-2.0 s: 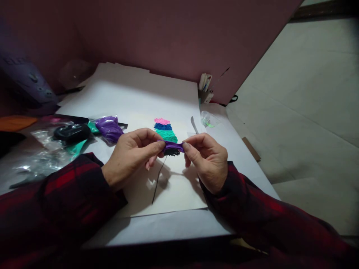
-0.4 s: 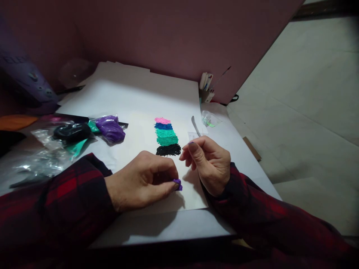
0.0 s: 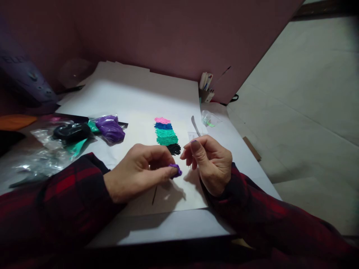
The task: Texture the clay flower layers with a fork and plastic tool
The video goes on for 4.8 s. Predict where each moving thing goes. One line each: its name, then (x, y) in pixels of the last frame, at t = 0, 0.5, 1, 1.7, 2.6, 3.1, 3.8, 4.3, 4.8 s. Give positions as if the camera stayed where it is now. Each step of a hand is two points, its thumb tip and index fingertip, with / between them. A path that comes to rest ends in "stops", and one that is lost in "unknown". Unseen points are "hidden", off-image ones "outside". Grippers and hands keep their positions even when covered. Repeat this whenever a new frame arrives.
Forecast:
small piece of purple clay: (176, 170) (171, 152) (170, 151) (170, 149) (170, 149) (170, 149) (173, 151) stops
left hand: (178, 170)/(174, 174) (173, 152)/(169, 154) (173, 152)/(169, 153) (173, 149)/(168, 150) (172, 148)/(168, 149) (172, 148)/(169, 150) (175, 152)/(171, 151) stops
right hand: (192, 143)/(187, 151) (180, 154)/(179, 156) (177, 156)/(177, 155) (176, 158)/(176, 153) (175, 157)/(177, 155) (174, 157)/(178, 155) (175, 158)/(177, 156) (175, 158)/(176, 157) (175, 159)/(175, 159)

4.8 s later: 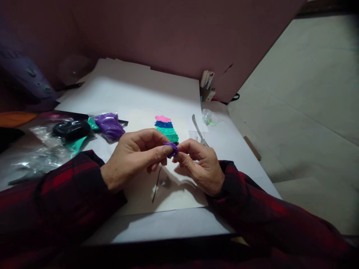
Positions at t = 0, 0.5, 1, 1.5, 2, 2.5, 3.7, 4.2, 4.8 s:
left hand: (175, 149)/(172, 150) (175, 151)/(171, 150) (172, 146)/(170, 148) (175, 154)/(173, 158) (175, 153)/(171, 154) (173, 145)/(174, 152) (174, 150)/(172, 151) (175, 147)/(173, 143) (174, 149)/(174, 150)
right hand: (175, 157)/(175, 156) (173, 158)/(174, 161) (176, 156)/(174, 160) (173, 161)/(174, 155) (174, 161)/(172, 153) (177, 156)/(175, 151) (177, 152)/(177, 149) (178, 150)/(172, 146) (174, 153)/(170, 146)

